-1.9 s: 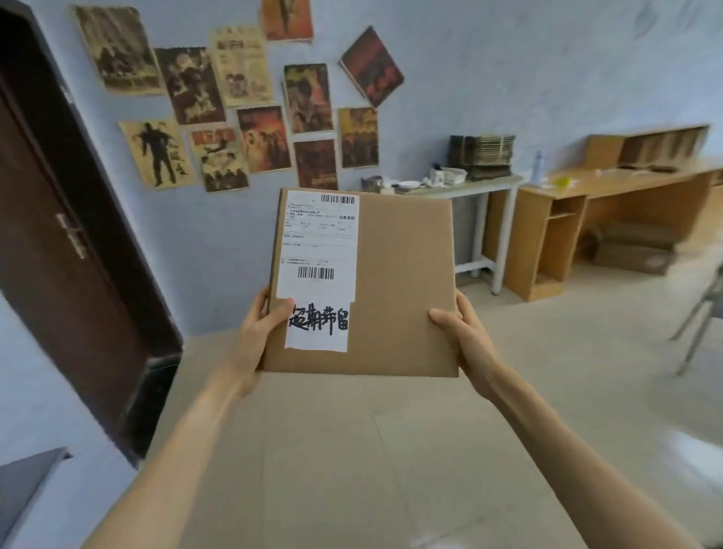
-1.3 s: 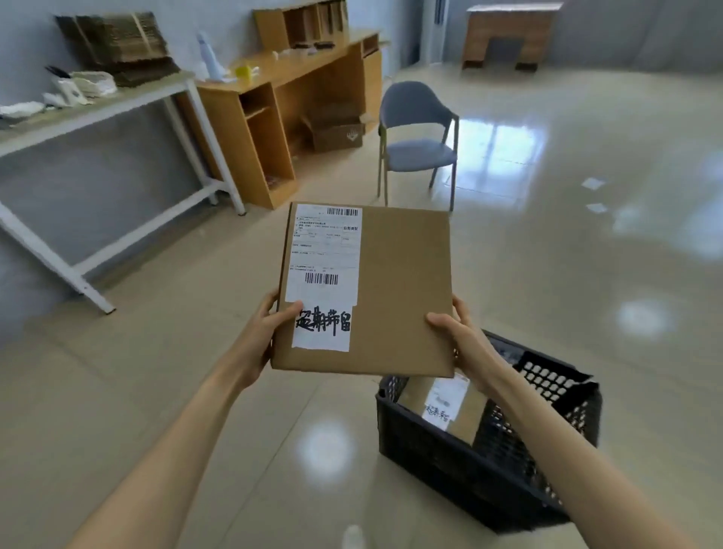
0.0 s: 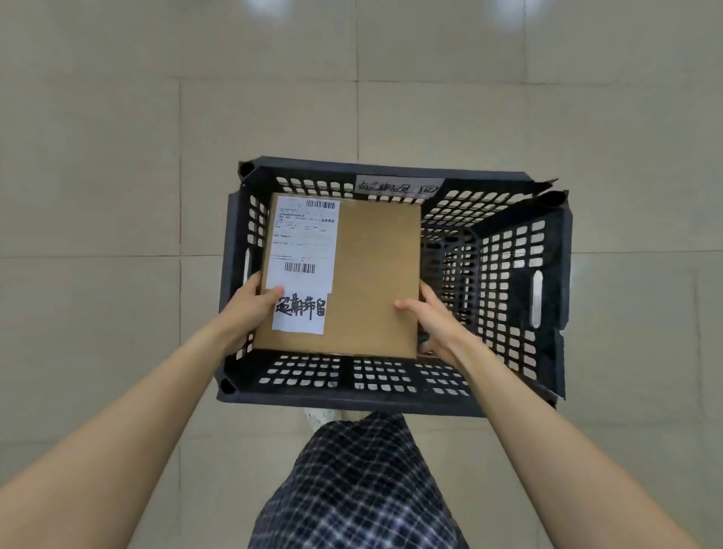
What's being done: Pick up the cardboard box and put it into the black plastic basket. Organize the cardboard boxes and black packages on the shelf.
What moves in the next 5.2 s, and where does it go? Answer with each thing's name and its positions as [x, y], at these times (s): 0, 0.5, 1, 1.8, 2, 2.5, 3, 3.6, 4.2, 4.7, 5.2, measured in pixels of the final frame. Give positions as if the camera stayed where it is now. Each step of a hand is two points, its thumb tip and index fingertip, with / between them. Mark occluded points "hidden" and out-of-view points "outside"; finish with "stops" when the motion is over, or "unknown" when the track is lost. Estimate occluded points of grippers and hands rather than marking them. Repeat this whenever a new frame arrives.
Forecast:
left hand: [280, 287]/[277, 273] [278, 281]/[268, 266] [269, 266]/[262, 248] unknown
right hand: [396, 302]/[411, 279] [384, 294]/[402, 271] [387, 285]/[408, 265] unknown

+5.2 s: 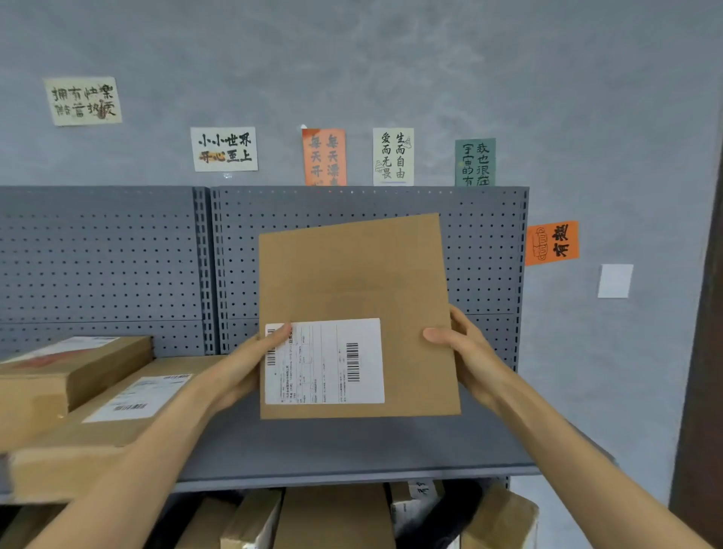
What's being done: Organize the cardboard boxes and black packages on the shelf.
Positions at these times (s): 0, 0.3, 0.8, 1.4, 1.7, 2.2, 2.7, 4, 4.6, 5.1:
flat cardboard box with printed label: [357, 319] [312, 349] [324, 336] [277, 354] [267, 379] [270, 399] [269, 400] [83, 447] hidden hidden
left hand: [299, 330]/[309, 344] [276, 329]/[277, 302] [289, 293]/[267, 235] [217, 350]/[221, 349] [212, 362]/[211, 362] [211, 380]/[216, 385] [223, 362]/[216, 370] outside outside outside
right hand: [421, 338]/[421, 303] [408, 330]/[429, 284] [372, 338]/[386, 289] [333, 344]/[341, 352] [321, 360]/[318, 374] [320, 373]/[322, 386] [315, 373]/[324, 387] outside outside outside

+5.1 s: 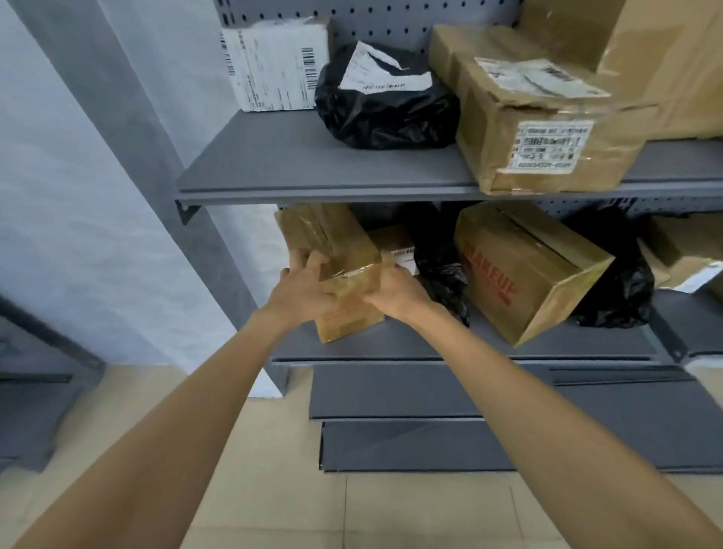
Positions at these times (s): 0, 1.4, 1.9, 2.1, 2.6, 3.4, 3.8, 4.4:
MAKEUP box with red and white sticker: [333, 269] [301, 279] [263, 279] [272, 278] [289, 295] [306, 296] [309, 273] [323, 253]
left hand: [333, 295]/[328, 262] [231, 317]/[244, 317] [277, 265]/[192, 265] [280, 258]/[191, 272] [229, 270]/[240, 293] [238, 301]/[244, 300] [256, 277]/[258, 281] [278, 250]/[281, 259]
right hand: [365, 293]/[379, 258] [310, 298]/[312, 296] [269, 324]/[291, 276] [262, 332]/[297, 272] [349, 301]/[382, 310] [343, 290]/[342, 309] [344, 268]/[354, 268] [357, 252]/[372, 253]

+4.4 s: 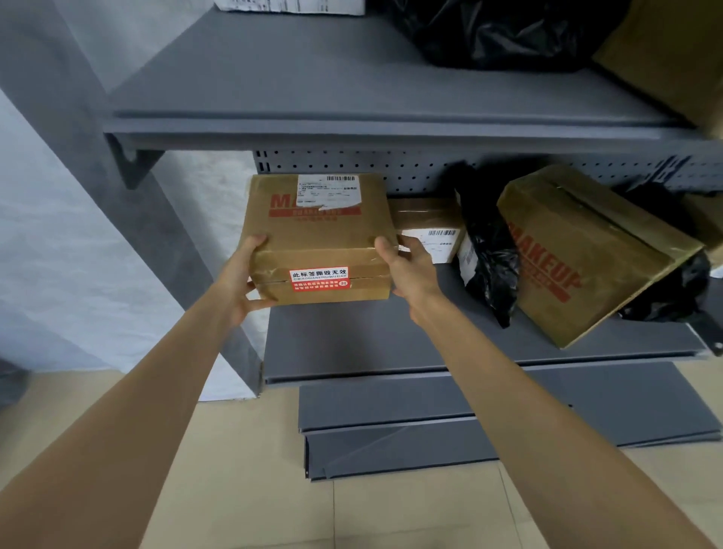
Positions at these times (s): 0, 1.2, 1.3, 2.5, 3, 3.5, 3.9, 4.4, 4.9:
MAKEUP box with red and white sticker: [321, 238] [301, 238] stops
black plastic package with long white label: [486, 246] [486, 246] [486, 246] [489, 237] [521, 243] [511, 261] [494, 265] [498, 264] [507, 270]
MAKEUP box with handwritten label: [590, 251] [590, 251] [590, 251] [590, 251] [590, 251] [590, 251] [590, 251] [590, 251] [571, 244]
left hand: [269, 234]/[271, 246] [415, 241]/[411, 202] [414, 247]/[409, 203] [511, 267]/[493, 251] [525, 274]/[503, 242] [517, 279]/[490, 248] [488, 275]/[474, 253] [483, 267]/[460, 253] [712, 260]/[615, 222]
right hand: [376, 237]/[389, 238] [455, 254]/[453, 223] [451, 255]/[450, 225] [522, 248]/[527, 215] [572, 249]/[565, 229] [555, 262]/[546, 249] [523, 264]/[521, 254] [514, 261]/[535, 231] [698, 227]/[699, 220]

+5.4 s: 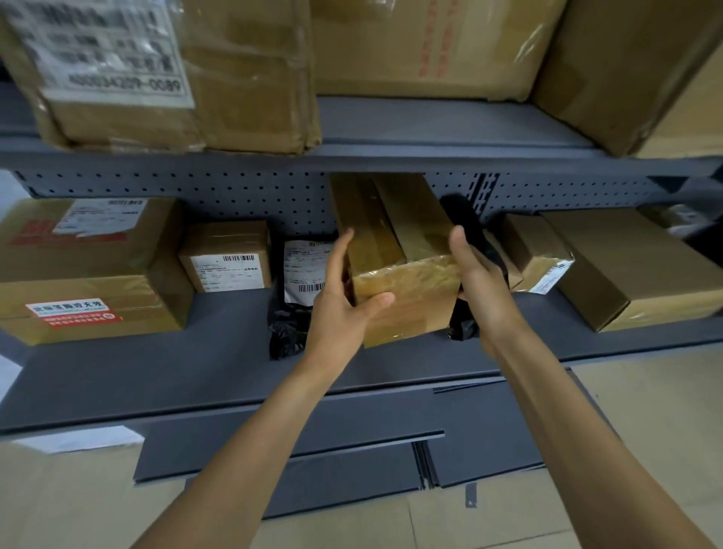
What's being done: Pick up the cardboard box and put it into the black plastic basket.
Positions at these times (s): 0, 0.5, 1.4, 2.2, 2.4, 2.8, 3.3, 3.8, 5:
MAKEUP box with handwritten label: [398, 258] [336, 341] hidden outside hidden hidden hidden hidden hidden
left hand: [394, 294]/[354, 228] [296, 382]/[253, 319] outside outside/[21, 502] unknown
right hand: [450, 226]/[441, 235] [430, 321]/[389, 327] outside outside/[405, 489] outside unknown

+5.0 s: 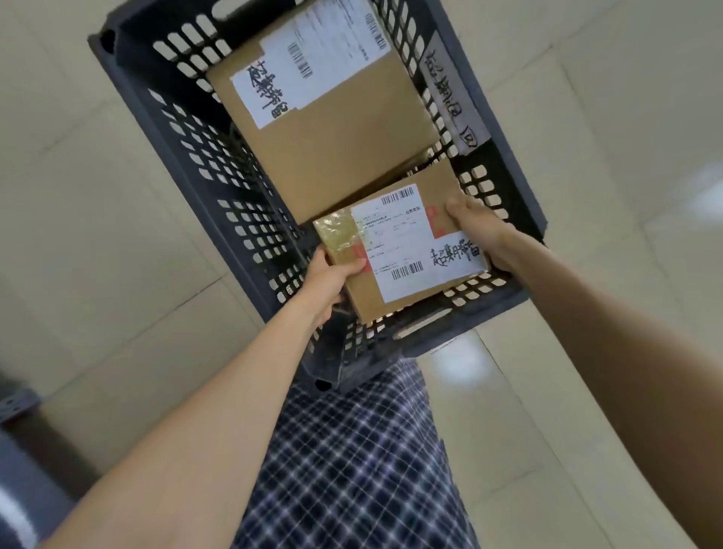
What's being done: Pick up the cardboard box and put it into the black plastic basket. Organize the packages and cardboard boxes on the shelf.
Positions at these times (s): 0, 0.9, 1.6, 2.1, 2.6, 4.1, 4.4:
MAKEUP box with handwritten label: [403, 240] [392, 238] [196, 387] hidden hidden hidden hidden
left hand: [366, 263]/[346, 246] [350, 252]/[323, 245] outside unknown
right hand: [449, 199]/[444, 206] [427, 215]/[428, 206] outside unknown

